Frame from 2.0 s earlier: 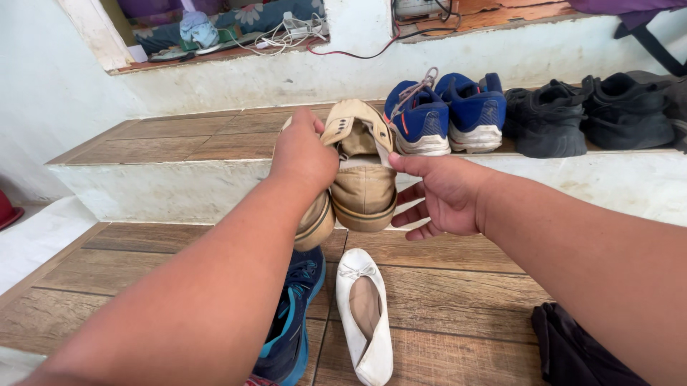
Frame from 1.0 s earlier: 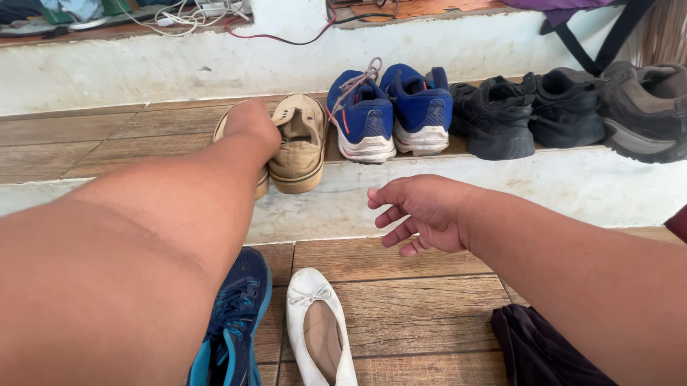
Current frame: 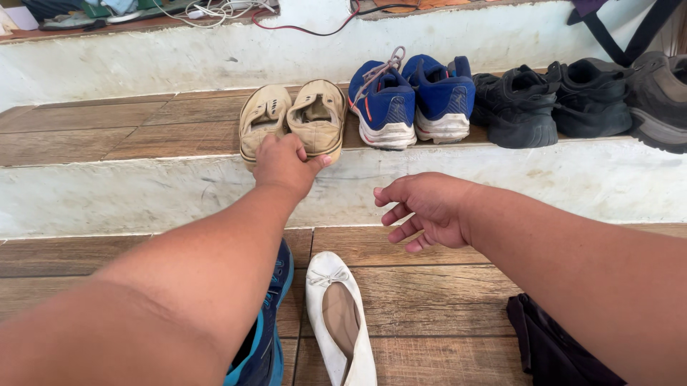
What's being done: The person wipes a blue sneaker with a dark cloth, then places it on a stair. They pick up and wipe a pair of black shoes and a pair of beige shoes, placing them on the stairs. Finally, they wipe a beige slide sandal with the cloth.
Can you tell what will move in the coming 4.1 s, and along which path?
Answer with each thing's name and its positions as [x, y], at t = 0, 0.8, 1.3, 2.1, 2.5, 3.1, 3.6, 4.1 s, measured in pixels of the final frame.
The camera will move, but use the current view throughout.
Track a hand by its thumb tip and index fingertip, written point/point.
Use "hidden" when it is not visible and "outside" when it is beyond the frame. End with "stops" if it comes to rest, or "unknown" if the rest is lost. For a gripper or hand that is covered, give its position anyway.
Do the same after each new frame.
pair of beige canvas shoes: [291, 123] [257, 153] stops
dark cloth: [555, 346] [555, 346] [555, 346] [595, 352] [576, 345] [541, 332] [523, 342] outside
left hand: [328, 161]/[300, 164] [348, 273]/[338, 260] [403, 299]/[390, 280] [444, 334]/[433, 321] [441, 335]/[434, 308] [441, 367]/[434, 338] [435, 376]/[430, 345] outside/[435, 363]
right hand: [377, 193]/[380, 206] [381, 217]/[381, 225] [412, 270]/[419, 273] [483, 331]/[498, 298] [472, 321]/[476, 300] [449, 333]/[446, 302] [445, 345]/[433, 332] [436, 365]/[424, 339]

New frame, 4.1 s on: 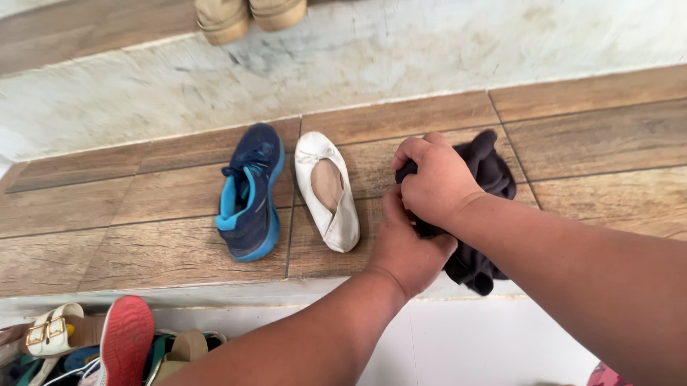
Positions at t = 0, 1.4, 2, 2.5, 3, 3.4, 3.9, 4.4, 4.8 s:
dark cloth: [474, 204] hidden hidden hidden hidden hidden outside outside outside
left hand: [454, 234]/[409, 188] outside unknown
right hand: [412, 190]/[401, 171] outside/[212, 339] outside unknown

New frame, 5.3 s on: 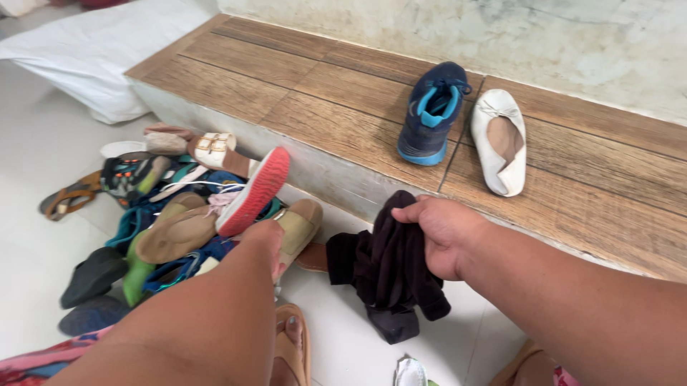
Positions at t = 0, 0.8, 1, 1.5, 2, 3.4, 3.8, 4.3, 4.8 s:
dark cloth: [389, 266] [391, 259] [392, 258] [401, 256] [474, 270] [514, 311] [573, 363] [599, 385] outside
beige slide sandal with buckle: [293, 233] [296, 232] [303, 236] [350, 203] [412, 159] [483, 193] [528, 203] [551, 201] [564, 216]
left hand: [279, 228]/[269, 230] [284, 227]/[273, 231] [293, 221]/[287, 230] [328, 195]/[338, 196] [385, 140]/[414, 142] [470, 161]/[523, 166] [500, 183]/[569, 194] [510, 189]/[600, 200] [516, 201]/[608, 210]
right hand: [395, 212]/[399, 201] [401, 216]/[403, 207] [398, 215]/[402, 206] [397, 210]/[393, 198] [468, 181]/[457, 170] [515, 189]/[503, 163] [521, 249]/[508, 228] [540, 285]/[519, 244] [559, 277]/[548, 220]

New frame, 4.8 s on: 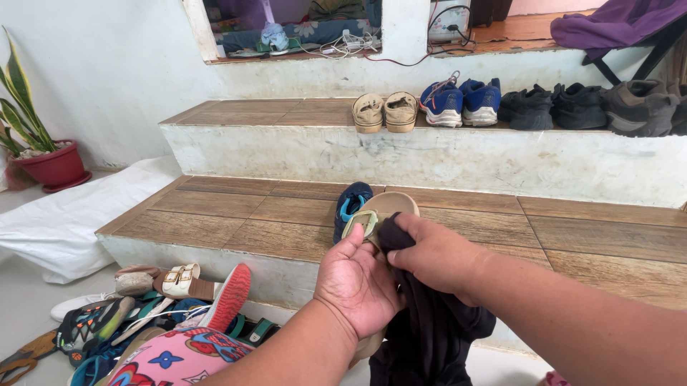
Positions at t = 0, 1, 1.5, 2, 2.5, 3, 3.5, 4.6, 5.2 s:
dark cloth: [429, 316] [456, 277] [445, 293] [441, 287] [429, 290] [423, 292] [413, 300] [438, 245] [429, 266]
beige slide sandal with buckle: [376, 223] [415, 190] [401, 195] [387, 187] [380, 183] [372, 181] [348, 194] [347, 202] [340, 190]
left hand: [359, 222]/[405, 223] [398, 165]/[447, 175] [384, 170]/[424, 187] [366, 174]/[414, 181] [354, 178]/[401, 180] [364, 178]/[402, 179] [360, 174]/[409, 186] [405, 223]/[404, 229] [394, 220]/[394, 219]
right hand: [389, 255]/[386, 235] [443, 189]/[447, 170] [422, 203]/[421, 185] [406, 204]/[397, 181] [386, 221]/[375, 199] [387, 213]/[378, 190] [379, 232]/[374, 212] [417, 163]/[415, 140] [430, 175]/[423, 162]

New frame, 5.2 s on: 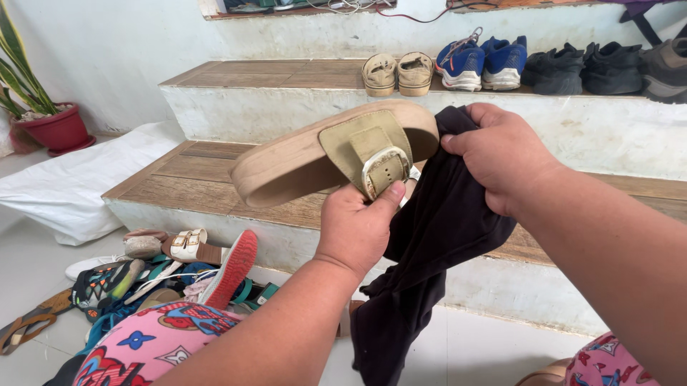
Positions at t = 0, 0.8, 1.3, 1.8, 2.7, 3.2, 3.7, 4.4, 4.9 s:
dark cloth: [435, 236] [432, 229] [440, 217] [433, 312] [463, 257] [440, 229] [378, 225] [377, 260] [349, 263]
beige slide sandal with buckle: [341, 152] [353, 158] [386, 170] [380, 183] [478, 98] [456, 67] [472, 144] [407, 179] [365, 166]
left hand: [399, 187]/[399, 185] [373, 158]/[383, 155] [349, 158]/[382, 161] [340, 156]/[375, 146] [418, 210]/[423, 201] [442, 250]/[419, 259] [343, 155]/[378, 152] [388, 163]/[387, 153] [328, 143]/[337, 157]
right hand: [441, 137]/[434, 122] [447, 132]/[444, 117] [424, 142]/[435, 115] [386, 230]/[417, 183] [481, 103]/[479, 111] [486, 60]/[454, 95] [487, 115]/[468, 129] [411, 164]/[410, 163] [385, 185]/[375, 156]

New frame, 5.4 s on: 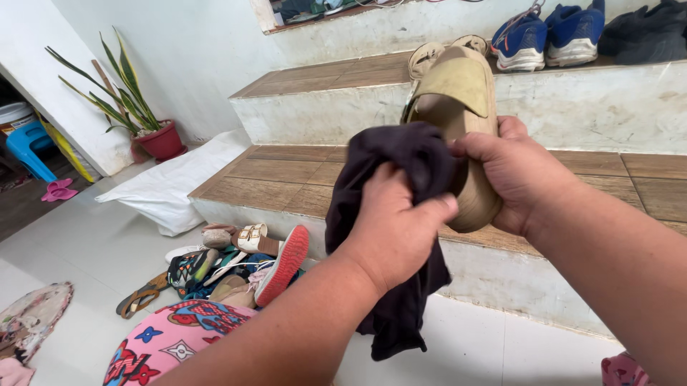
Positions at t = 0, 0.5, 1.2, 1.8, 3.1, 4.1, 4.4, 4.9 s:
dark cloth: [386, 220] [401, 214] [415, 235] [423, 235] [423, 235] [401, 238] [415, 241] [425, 252]
beige slide sandal with buckle: [456, 129] [433, 129] [437, 138] [447, 132] [448, 148] [436, 151] [437, 152] [454, 147]
left hand: [451, 201]/[443, 166] [424, 224]/[418, 169] [422, 206]/[431, 185] [426, 218]/[429, 182] [422, 189]/[433, 147] [406, 197]/[400, 186] [413, 205]/[407, 184] [419, 218]/[427, 197]
right hand: [455, 140]/[469, 122] [445, 113]/[444, 115] [444, 127]/[449, 122] [460, 118]/[452, 112] [458, 126]/[442, 129] [448, 134]/[437, 132] [448, 136]/[438, 131] [469, 126]/[457, 131]

